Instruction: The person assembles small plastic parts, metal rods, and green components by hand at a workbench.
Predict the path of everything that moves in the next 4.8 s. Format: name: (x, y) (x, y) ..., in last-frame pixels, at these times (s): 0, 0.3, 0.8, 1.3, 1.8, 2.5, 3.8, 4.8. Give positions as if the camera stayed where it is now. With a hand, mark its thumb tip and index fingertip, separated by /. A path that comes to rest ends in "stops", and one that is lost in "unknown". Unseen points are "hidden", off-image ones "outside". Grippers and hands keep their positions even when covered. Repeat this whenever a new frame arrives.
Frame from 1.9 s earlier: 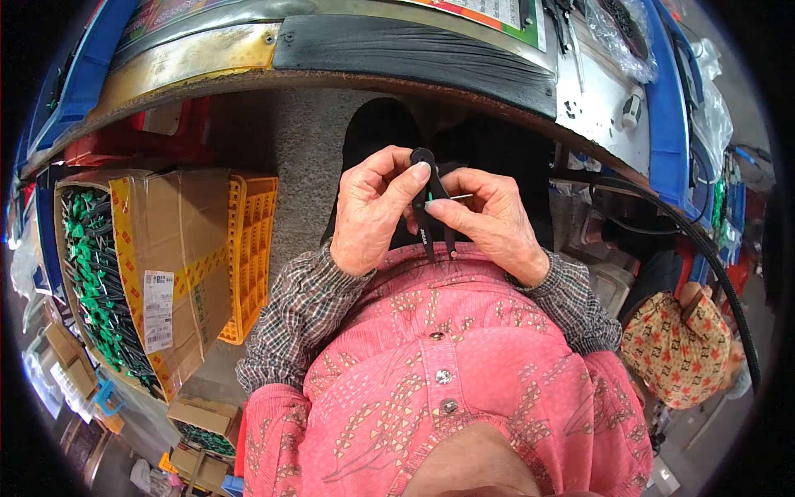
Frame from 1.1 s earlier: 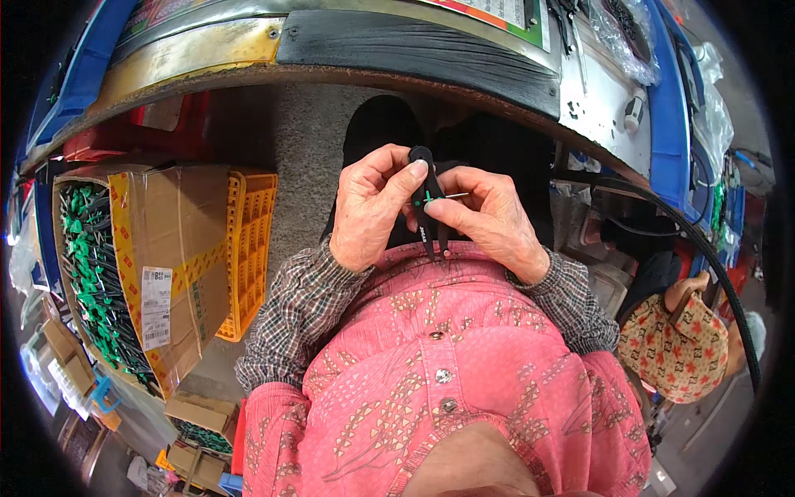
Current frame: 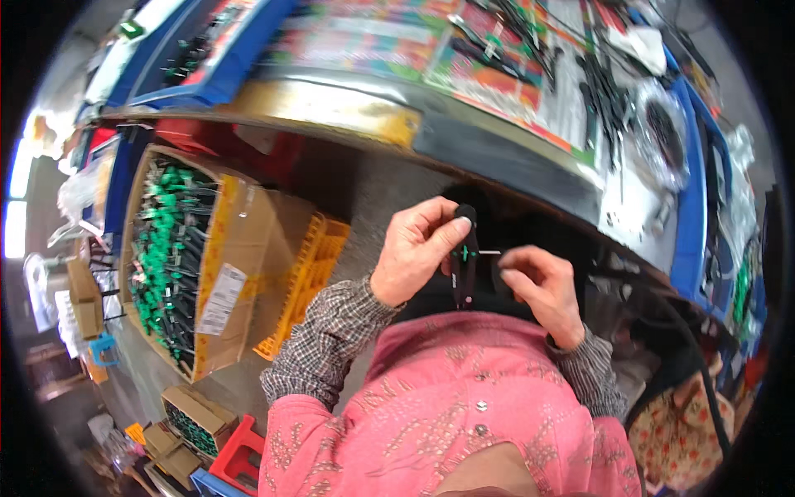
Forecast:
black drawing compass with green wheel: (465, 255) (303, 111) (217, 23) (256, 32) hidden hidden hidden hidden
black compass leg with metal rod and green wheel: (487, 60) (487, 60) (487, 60) (487, 60) (487, 60) (502, 64) (507, 249) (517, 290)
left hand: (463, 224)/(469, 225) (295, 72)/(296, 78) outside (263, 15)/(259, 22) outside (471, 64)/(475, 47) (492, 261)/(498, 244) (512, 298)/(511, 282)
right hand: (506, 276)/(505, 266) (530, 249)/(527, 241) (556, 208)/(549, 200) (552, 208)/(547, 200) (539, 209)/(536, 203) (540, 208)/(535, 200) (543, 247)/(540, 243) (525, 305)/(522, 286)

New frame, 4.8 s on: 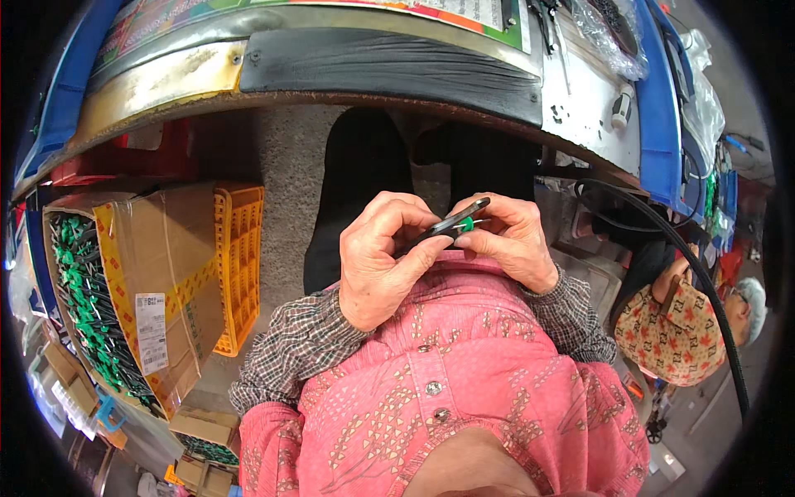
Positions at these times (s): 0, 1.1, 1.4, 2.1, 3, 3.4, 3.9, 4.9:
left hand: (440, 241)/(433, 222) (431, 228)/(423, 212) (431, 229)/(424, 213) (429, 228)/(422, 215) (427, 229)/(420, 216) (427, 229)/(418, 216) (428, 229)/(418, 215) (450, 236)/(446, 202)
right hand: (460, 242)/(451, 219) (446, 232)/(438, 216) (445, 230)/(438, 217) (444, 230)/(438, 213) (445, 229)/(439, 214) (455, 225)/(449, 217) stops

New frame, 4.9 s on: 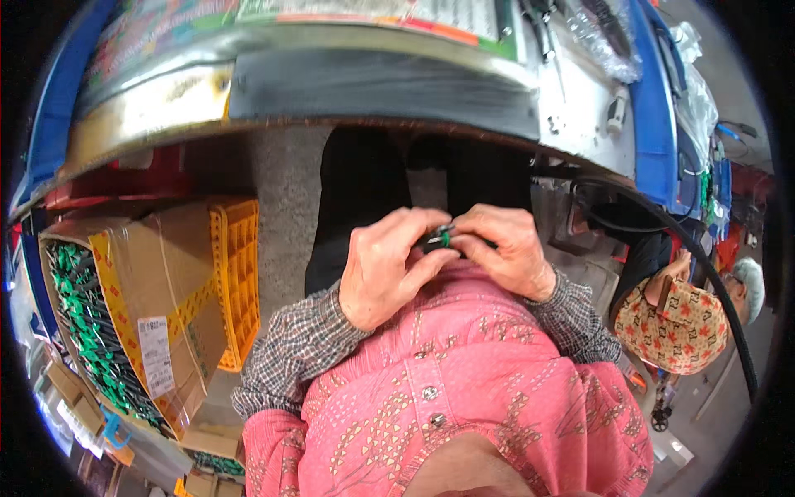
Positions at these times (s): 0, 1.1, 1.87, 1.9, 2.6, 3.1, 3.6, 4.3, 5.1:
black compass leg with metal rod and green wheel: (437, 239) (378, 217) (360, 212) (358, 212) (355, 222) (354, 223) (365, 243) (404, 260) (421, 239)
black plastic compass leg: hidden outside (455, 19) (455, 18) (472, 18) (499, 32) (491, 187) (517, 230) (503, 223)
left hand: (449, 253)/(444, 220) (415, 220)/(407, 197) (395, 216)/(388, 199) (394, 215)/(387, 198) (400, 228)/(393, 206) (403, 227)/(394, 206) (416, 248)/(405, 223) (447, 271)/(437, 249) (458, 249)/(452, 229)
right hand: (458, 240)/(456, 233) (515, 29)/(520, 22) (494, 18)/(480, 5) (492, 19)/(479, 5) (491, 31)/outside (516, 53)/(522, 26) (486, 210)/(474, 190) (500, 246)/(496, 230) (494, 236)/(487, 221)

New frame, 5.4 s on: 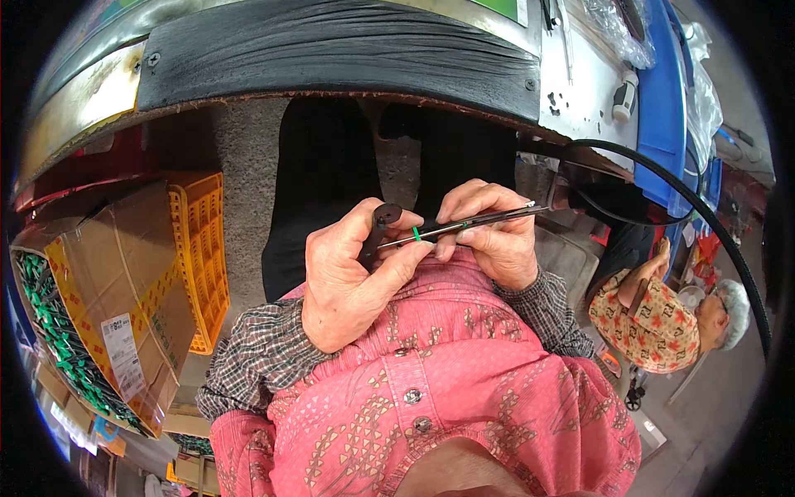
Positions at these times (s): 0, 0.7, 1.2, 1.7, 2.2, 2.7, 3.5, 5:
black compass leg with metal rod and green wheel: (376, 236) (391, 223) (388, 222) (407, 229) (431, 232) (429, 230) (416, 234) (347, 231)
black plastic compass leg: (476, 221) (484, 210) (479, 211) (470, 216) (456, 213) (445, 211) (430, 230) (413, 192)
left hand: (420, 250)/(415, 225) (434, 238)/(428, 211) (429, 234)/(422, 210) (424, 242)/(421, 215) (411, 252)/(420, 234) (403, 250)/(417, 234) (392, 252)/(401, 239) (373, 230)/(388, 200)
right hand: (464, 234)/(455, 218) (471, 221)/(466, 206) (463, 220)/(461, 204) (461, 223)/(454, 212) (449, 234)/(442, 221) (444, 233)/(440, 224) (433, 233)/(426, 198) (421, 205)/(407, 193)

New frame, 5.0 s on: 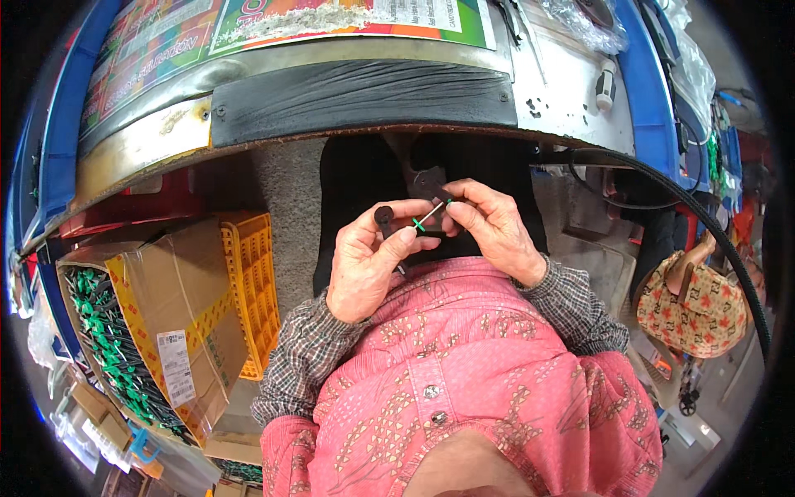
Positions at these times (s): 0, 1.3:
black compass leg with metal rod and green wheel: (391, 236) (416, 242)
black plastic compass leg: (443, 199) (433, 176)
left hand: (413, 230)/(422, 205) (430, 237)/(401, 147)
right hand: (452, 208)/(439, 202) (427, 262)/(444, 162)

